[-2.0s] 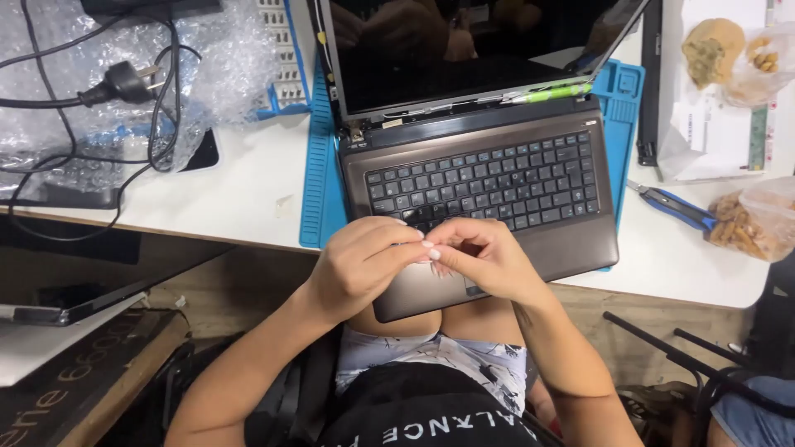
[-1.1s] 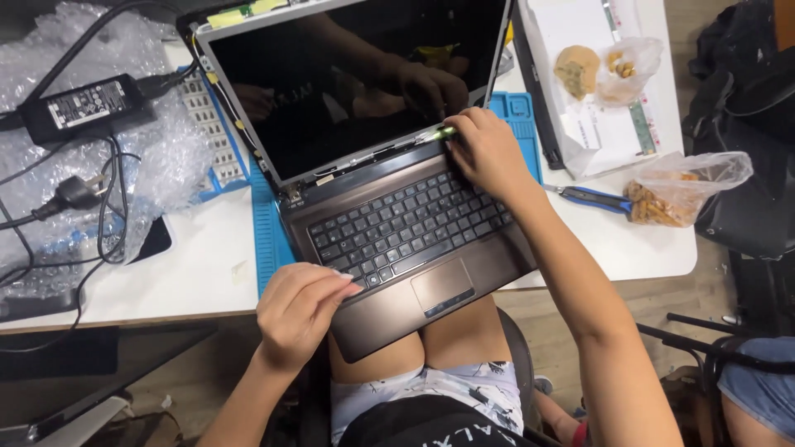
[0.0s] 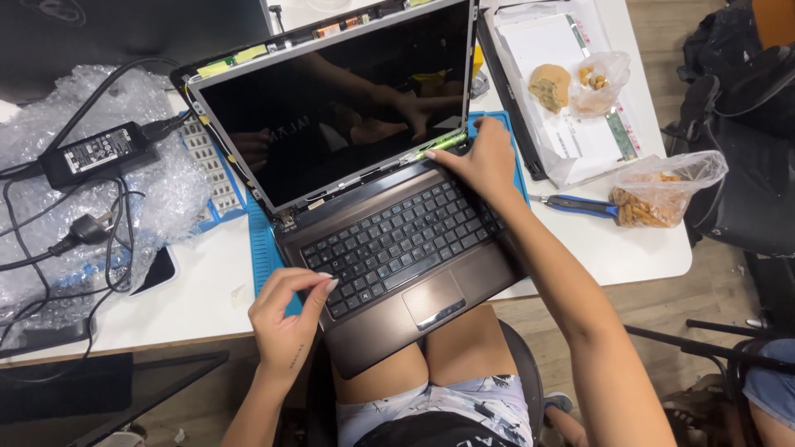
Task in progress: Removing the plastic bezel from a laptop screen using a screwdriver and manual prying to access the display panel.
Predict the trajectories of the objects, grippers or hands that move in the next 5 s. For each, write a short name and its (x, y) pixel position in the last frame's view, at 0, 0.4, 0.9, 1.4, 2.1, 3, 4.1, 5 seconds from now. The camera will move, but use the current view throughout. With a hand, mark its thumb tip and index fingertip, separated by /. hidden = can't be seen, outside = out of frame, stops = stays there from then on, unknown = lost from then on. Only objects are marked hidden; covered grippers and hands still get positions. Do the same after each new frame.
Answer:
green screwdriver: (442, 144) (439, 142) (436, 145) (430, 169) (368, 307) (367, 317) (371, 317) (364, 291)
metal tweezers: hidden hidden hidden hidden hidden hidden (301, 320) (290, 285)
left hand: (329, 280)/(327, 281) (326, 281)/(324, 281) (312, 285)/(311, 286) (302, 280)/(299, 278) (315, 318)/(308, 312) (328, 318)/(326, 314) (344, 319)/(341, 306) (318, 271)/(301, 269)
right hand: (429, 153)/(478, 126) (412, 154)/(468, 140) (418, 146)/(467, 137) (434, 157)/(437, 141) (384, 310)/(377, 299) (367, 327)/(358, 313) (373, 330)/(364, 317) (366, 300)/(362, 289)

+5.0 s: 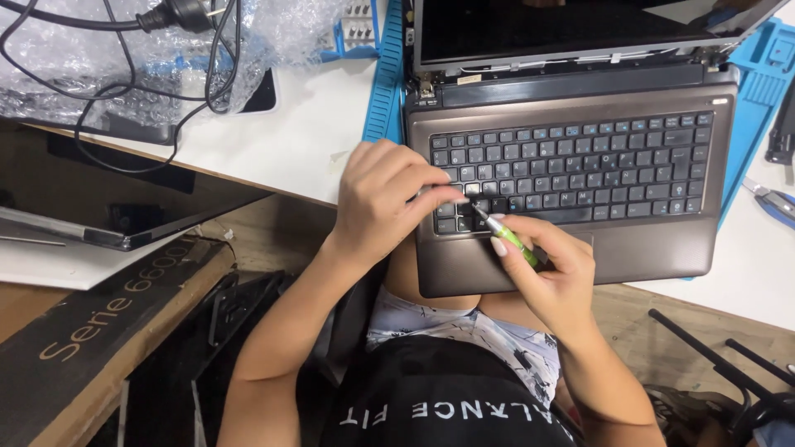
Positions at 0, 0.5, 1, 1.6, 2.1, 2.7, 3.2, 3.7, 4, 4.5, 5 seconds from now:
green screwdriver: (509, 236) (480, 186) (468, 132) (457, 110) (457, 105) (461, 96) (464, 91) (464, 96) (467, 101) (464, 105) (451, 116)
left hand: (462, 188)/(446, 177) (434, 115)/(424, 94) (427, 157)/(430, 81) (424, 169)/(423, 78) (426, 173)/(421, 76) (431, 170)/(420, 78) (433, 174)/(421, 78) (438, 173)/(423, 78) (442, 179)/(424, 84) (440, 179)/(424, 85) (435, 167)/(422, 82)
right hand: (497, 240)/(498, 226) (467, 187)/(471, 167) (462, 136)/(465, 115) (453, 122)/(459, 98) (451, 118)/(457, 97) (456, 111)/(467, 93) (455, 103)/(463, 87) (457, 107)/(466, 93) (461, 112)/(469, 98) (463, 113)/(469, 103) (443, 132)/(460, 106)

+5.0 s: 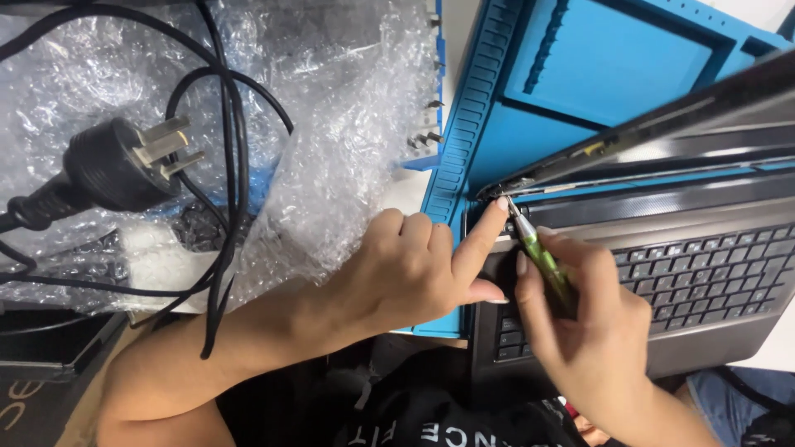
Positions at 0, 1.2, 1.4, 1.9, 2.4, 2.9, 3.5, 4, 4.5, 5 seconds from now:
green screwdriver: (537, 251) (534, 256) (529, 242) (526, 239) (528, 257) (530, 258) (530, 257) (520, 255) (533, 244) (522, 251)
left hand: (503, 299)/(499, 202) (496, 206)/(529, 152) (496, 203)/(533, 151) (487, 200)/(531, 149) (492, 200)/(529, 144) (493, 200)/(534, 152) (498, 190)/(539, 136) (507, 177)/(544, 126) (484, 171)/(548, 115) (483, 170)/(550, 123)
right hand: (525, 273)/(551, 239) (533, 266)/(556, 270) (534, 258)/(548, 258) (538, 263)/(547, 265) (523, 273)/(547, 263) (527, 270)/(552, 263) (516, 275)/(556, 283) (531, 277)/(539, 290) (540, 267)/(551, 271) (515, 275)/(541, 264)

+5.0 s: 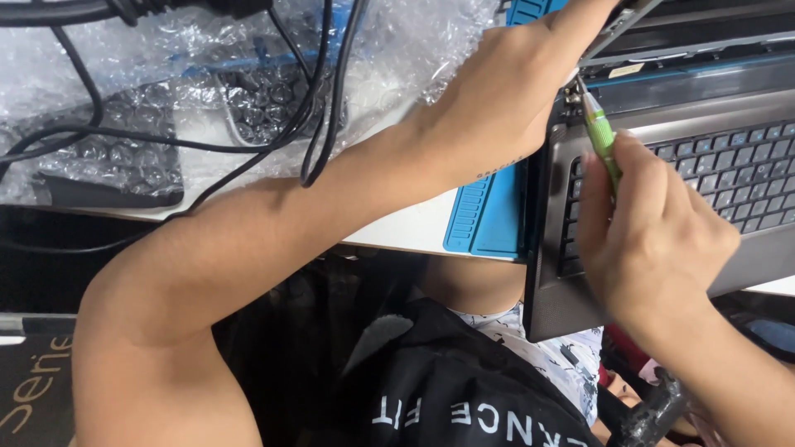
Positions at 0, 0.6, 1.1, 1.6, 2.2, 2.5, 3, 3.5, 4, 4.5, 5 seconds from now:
green screwdriver: (600, 130) (595, 130) (607, 136) (594, 128) (597, 123) (599, 119) (620, 122) outside outside outside outside
open brown laptop: (683, 120) (683, 120) (683, 120) (683, 120) (683, 120) (683, 120) (715, 109) (715, 105) (691, 88) (726, 96) (756, 133)
left hand: (541, 68)/outside (535, 75)/outside (553, 71)/outside (541, 77)/outside (534, 84)/outside (552, 74)/outside (580, 74)/outside (610, 92)/(623, 13) (578, 75)/outside (620, 1)/(580, 9) outside/(649, 10)
right hand: (595, 156)/(621, 143) (587, 150)/(617, 138) (591, 149)/(635, 146) (589, 140)/(612, 140) (599, 137)/(609, 144) (601, 134)/(607, 159) (599, 135)/(610, 171) outside outside outside outside/(768, 298)

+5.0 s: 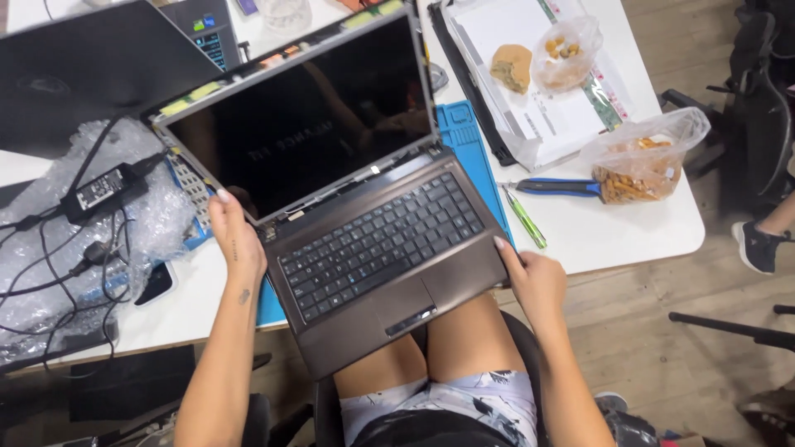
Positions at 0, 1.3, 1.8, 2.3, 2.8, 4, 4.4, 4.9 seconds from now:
open brown laptop: (360, 205) (345, 199) stops
black plastic screen bezel: (472, 89) (472, 89) (472, 89) (472, 89) (472, 89) (417, 40) (438, 41) (454, 17)
display panel in white wrapping: (537, 81) (537, 81) (537, 81) (537, 81) (537, 81) (475, 37) (483, 36) (493, 33)
left hand: (218, 194)/(233, 202) (282, 221)/(290, 222) (360, 231)/(366, 231) (432, 172)/(430, 155) (454, 123)/(446, 111) (438, 91)/(453, 98) (445, 94)/(434, 96) (445, 84)/(423, 81)
right hand: (498, 242)/(513, 281) (508, 197)/(506, 209) (490, 163)/(487, 167) (641, 3)/(636, 22) (536, 39)/(553, 19) (539, 43)/(554, 46) (558, 25)/(564, 25) (554, 9)/(580, 25)

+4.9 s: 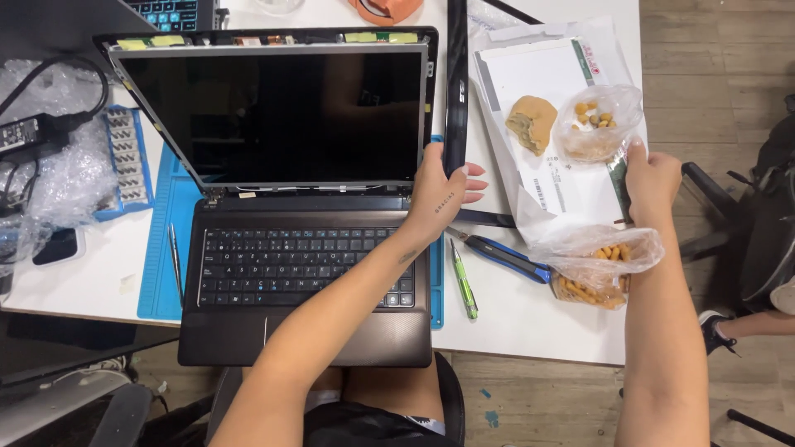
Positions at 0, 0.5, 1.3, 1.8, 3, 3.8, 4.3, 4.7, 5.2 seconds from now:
black plastic screen bezel: (497, 109) (478, 85) (433, 60) (115, 195) (236, 263) (269, 265) (257, 271) (241, 361) (296, 313)
left hand: (461, 165)/(449, 144) (446, 124)/(443, 98) (322, 135)/(329, 87) (173, 263)/(199, 224) (67, 278)/(110, 239) (126, 283)/(128, 295) (134, 330)/(134, 332) (154, 359)/(159, 349) (186, 363)/(197, 355)
right hand: (637, 139)/(652, 174) (657, 141)/(660, 175) (629, 147)/(625, 176) (604, 181)/(587, 195) (434, 369)/(435, 368) (408, 362)/(408, 339) (378, 384)/(387, 360) (382, 390)/(381, 392) (422, 389)/(429, 376)

